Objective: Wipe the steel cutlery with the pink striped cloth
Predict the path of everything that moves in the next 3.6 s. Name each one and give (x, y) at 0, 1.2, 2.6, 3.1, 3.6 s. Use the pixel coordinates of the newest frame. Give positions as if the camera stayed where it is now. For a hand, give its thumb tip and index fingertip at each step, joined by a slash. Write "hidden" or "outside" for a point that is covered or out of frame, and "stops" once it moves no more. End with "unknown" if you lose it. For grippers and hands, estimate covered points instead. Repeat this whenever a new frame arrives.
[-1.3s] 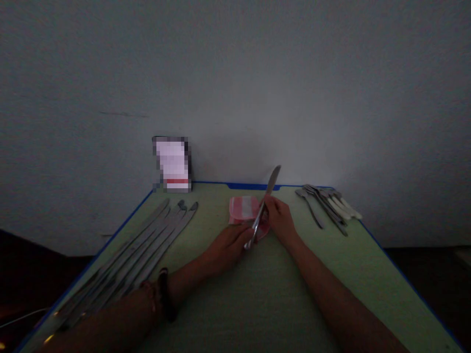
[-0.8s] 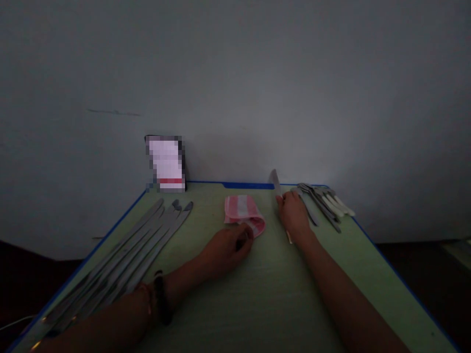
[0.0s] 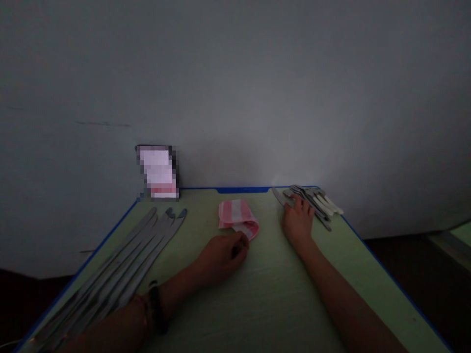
steel table knife: (287, 207) (289, 207) (294, 218) stops
pink striped cloth: (238, 216) (238, 216) (231, 211) (246, 206) (248, 211)
steel table knife: (155, 253) (155, 253) (150, 261) (186, 254) (198, 237)
left hand: (246, 249)/(246, 251) (245, 251)/(246, 253) (169, 245)/(165, 239) (196, 241)/(193, 238) (200, 248)/(199, 251)
right hand: (288, 210)/(285, 208) (291, 205)/(300, 199) (229, 230)/(228, 225) (251, 216)/(248, 208) (263, 203)/(263, 201)

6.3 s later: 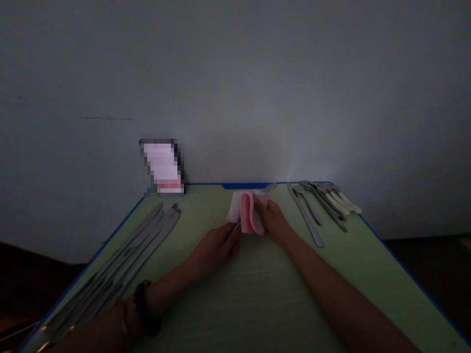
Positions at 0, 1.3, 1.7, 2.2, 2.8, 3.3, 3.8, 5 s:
pink striped cloth: hidden (256, 199) (261, 197) (269, 194) (277, 195) (275, 195) (273, 194) (253, 201)
steel table knife: (244, 219) (251, 213) (254, 215) (258, 215) (268, 222) (267, 220) (265, 221) (255, 214)
left hand: (241, 232)/(241, 245) (242, 229)/(244, 237) (243, 233)/(246, 239) (245, 237)/(249, 240) (251, 263)/(246, 270) (251, 259)/(239, 273) (250, 256)/(241, 272) (244, 239)/(238, 257)

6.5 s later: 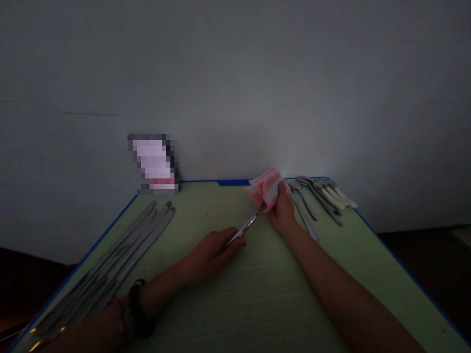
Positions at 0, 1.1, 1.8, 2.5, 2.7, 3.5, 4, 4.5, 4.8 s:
pink striped cloth: (264, 188) (256, 192) (253, 195) (251, 196) (252, 196) (250, 198) (267, 188) (249, 196) (247, 200)
steel table knife: (255, 215) (252, 213) (250, 214) (250, 213) (250, 213) (247, 210) (252, 215) (247, 211) (247, 209)
left hand: (244, 241)/(239, 252) (245, 242)/(237, 253) (244, 243)/(237, 253) (244, 243)/(236, 253) (243, 242)/(238, 253) (237, 231)/(243, 228) (237, 236)/(242, 239) (236, 230)/(242, 230) (239, 231)/(243, 230)
right hand: (283, 181)/(271, 184) (272, 184)/(261, 190) (267, 186)/(259, 194) (265, 187)/(258, 195) (266, 186)/(257, 194) (264, 187)/(258, 189) (280, 182)/(271, 183) (265, 187)/(257, 200) (258, 189)/(256, 204)

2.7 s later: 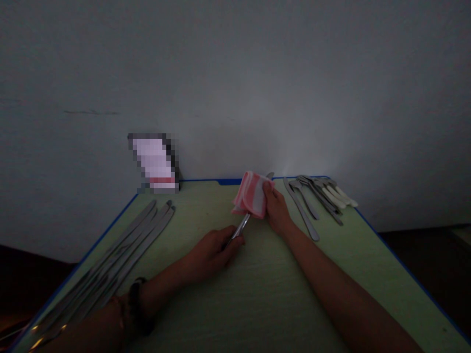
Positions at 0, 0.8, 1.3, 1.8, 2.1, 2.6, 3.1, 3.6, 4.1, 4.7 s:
pink striped cloth: (252, 195) (250, 197) (267, 187) (249, 195) (246, 200) (260, 192) (250, 194) (248, 190) (240, 199) (238, 202)
steel table knife: (249, 212) (247, 209) (252, 214) (247, 210) (247, 208) (259, 211) (255, 206) (250, 201) (246, 198) (245, 199)
left hand: (243, 241)/(238, 252) (236, 230)/(243, 227) (237, 235)/(242, 238) (235, 230)/(242, 230) (238, 230)/(243, 229) (246, 253)/(251, 237) (241, 238)/(245, 237) (237, 230)/(240, 242) (237, 229)/(238, 239) (239, 233)/(239, 247)
right hand: (266, 185)/(257, 193) (264, 186)/(258, 188) (280, 181)/(271, 182) (265, 186)/(257, 199) (258, 188)/(256, 203) (272, 184)/(263, 192) (254, 192)/(251, 194) (250, 202)/(249, 193) (241, 212)/(241, 208) (239, 213)/(241, 213)

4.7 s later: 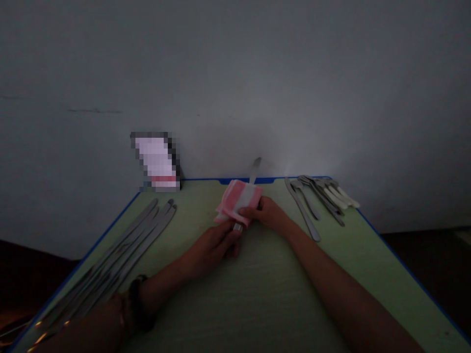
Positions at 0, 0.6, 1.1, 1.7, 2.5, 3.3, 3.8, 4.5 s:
pink striped cloth: (239, 202) (236, 207) (240, 202) (240, 202) (244, 197) (245, 195) (248, 194) (242, 199)
left hand: (240, 233)/(240, 246) (240, 233)/(234, 256) (241, 230)/(234, 248) (240, 230)/(237, 246) (242, 236)/(241, 244) (237, 233)/(242, 234) (240, 231)/(242, 236) (243, 232)/(240, 242)
right hand: (241, 213)/(242, 213) (236, 225)/(235, 206) (239, 210)/(239, 213) (238, 210)/(241, 215) (256, 190)/(247, 209) (248, 201)/(253, 208) (255, 195)/(255, 202) (250, 200)/(254, 211)

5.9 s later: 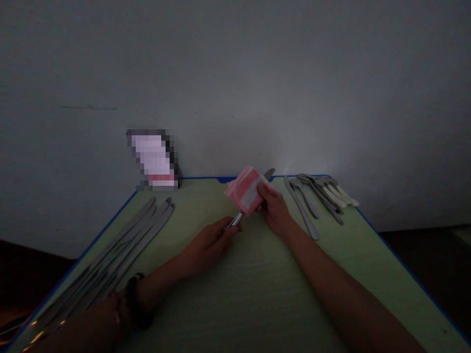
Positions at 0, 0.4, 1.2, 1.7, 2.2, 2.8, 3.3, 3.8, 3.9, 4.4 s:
pink striped cloth: (247, 189) (264, 184) (247, 194) (246, 199) (272, 183) (272, 184) (240, 198) stops
steel table knife: (247, 205) (254, 211) (246, 206) (247, 209) (254, 212) (248, 214) (245, 207) (250, 199) stops
left hand: (237, 228)/(239, 235) (240, 239)/(244, 240) (238, 234)/(240, 239) (238, 235)/(238, 232) (238, 236)/(232, 249) (232, 234)/(219, 256) (240, 232)/(229, 249) (235, 225)/(230, 243) (235, 223)/(230, 241) (235, 231)/(232, 245)
right hand: (260, 186)/(258, 194) (275, 181)/(272, 188) (255, 190)/(257, 203) (260, 191)/(259, 197) (285, 181)/(280, 183) (289, 180)/(281, 185) (255, 191)/(247, 203) (248, 195)/(248, 203) (245, 197)/(246, 205) (245, 198)/(246, 210)

